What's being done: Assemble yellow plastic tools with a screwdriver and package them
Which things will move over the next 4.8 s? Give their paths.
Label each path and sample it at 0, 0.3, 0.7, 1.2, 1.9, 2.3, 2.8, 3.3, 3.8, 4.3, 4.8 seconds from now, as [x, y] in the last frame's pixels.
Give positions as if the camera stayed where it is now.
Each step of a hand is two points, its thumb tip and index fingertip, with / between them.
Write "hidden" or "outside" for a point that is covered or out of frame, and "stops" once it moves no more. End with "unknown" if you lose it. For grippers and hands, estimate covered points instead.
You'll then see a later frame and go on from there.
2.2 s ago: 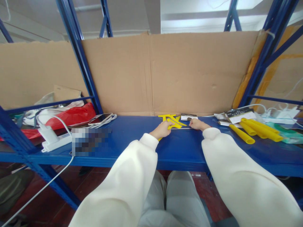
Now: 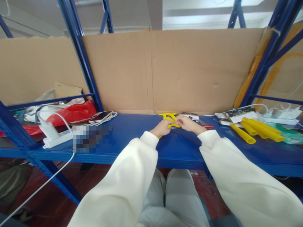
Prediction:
left hand: [168, 128]/[176, 124] [168, 128]/[176, 124] [169, 127]/[175, 122] [169, 120]/[171, 113] [170, 119]/[170, 113] [171, 120]/[172, 114] [172, 121]/[173, 116] stops
right hand: [177, 122]/[177, 124] [177, 122]/[176, 124] [185, 115]/[182, 116] [200, 122]/[200, 124] [199, 123]/[195, 121] [198, 123]/[194, 123] [196, 124]/[193, 124] [194, 123]/[192, 122] [195, 124]/[192, 124] [174, 116]/[177, 116] [173, 116]/[177, 117]

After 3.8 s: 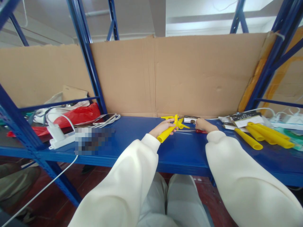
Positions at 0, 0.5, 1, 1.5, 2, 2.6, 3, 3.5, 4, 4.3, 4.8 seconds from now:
red-handled screwdriver: [194, 131] [194, 131] [194, 131] [194, 131] [194, 131] [194, 131] [195, 132] [195, 132] [199, 126] stops
left hand: [176, 125]/[175, 119] [177, 124]/[179, 119] [176, 124]/[177, 119] [177, 124]/[179, 119] [176, 125]/[179, 119] [171, 123]/[170, 118] stops
right hand: [197, 128]/[195, 128] [176, 120]/[179, 120] [175, 119]/[179, 120] [175, 120]/[180, 120] [177, 119]/[180, 118] [188, 132]/[188, 130] [197, 135]/[197, 133] [196, 135]/[198, 134] [199, 129]/[203, 129] stops

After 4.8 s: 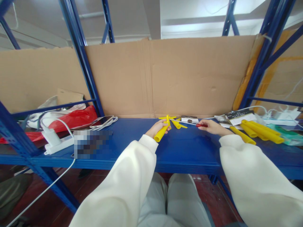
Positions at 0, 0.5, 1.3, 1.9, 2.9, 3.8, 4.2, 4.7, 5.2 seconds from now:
right hand: [195, 128]/[199, 127] [196, 127]/[199, 127] [200, 123]/[199, 123] [196, 125]/[201, 124] [194, 125]/[195, 126] stops

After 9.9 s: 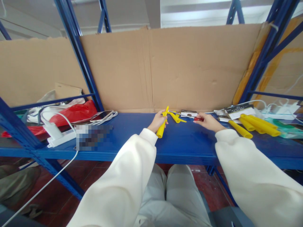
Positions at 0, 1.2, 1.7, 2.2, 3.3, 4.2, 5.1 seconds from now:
yellow plastic T-shaped tool: [163, 124] [165, 125] [167, 127] [167, 127] [169, 126] [169, 126] [160, 115]
red-handled screwdriver: [190, 117] [189, 125] [189, 126] [190, 126] [189, 124] stops
black and white cardboard sleeve: [189, 113] [189, 113] [189, 113] [189, 113] [190, 113] [192, 104] [178, 109]
left hand: [167, 117]/[166, 110] [169, 121]/[165, 114] [170, 123]/[168, 116] unknown
right hand: [193, 121]/[198, 120] [191, 128]/[194, 128] [191, 128]/[193, 128] [190, 128]/[192, 128] [190, 115]/[195, 114] [195, 107]/[198, 106] [181, 110]/[186, 106]

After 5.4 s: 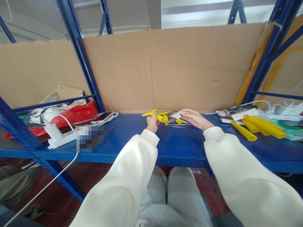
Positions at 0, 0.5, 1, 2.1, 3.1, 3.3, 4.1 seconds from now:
yellow plastic T-shaped tool: [157, 116] [156, 116] [170, 118] [176, 124] [182, 125] [181, 125] [181, 128]
black and white cardboard sleeve: [176, 115] [170, 116] [170, 114] [170, 113] [171, 113] [170, 116] [170, 117]
left hand: [157, 111]/[157, 114] [160, 110]/[160, 112] [164, 114]/[164, 113] [164, 112]/[166, 114] [172, 113]/[169, 113] [171, 117]/[168, 115] [167, 117]/[164, 111]
right hand: [179, 114]/[182, 111] [176, 118]/[177, 113] [175, 118]/[178, 116] [176, 116]/[178, 115] [178, 116]/[182, 114] [177, 116]/[181, 113] [171, 126]/[169, 121]

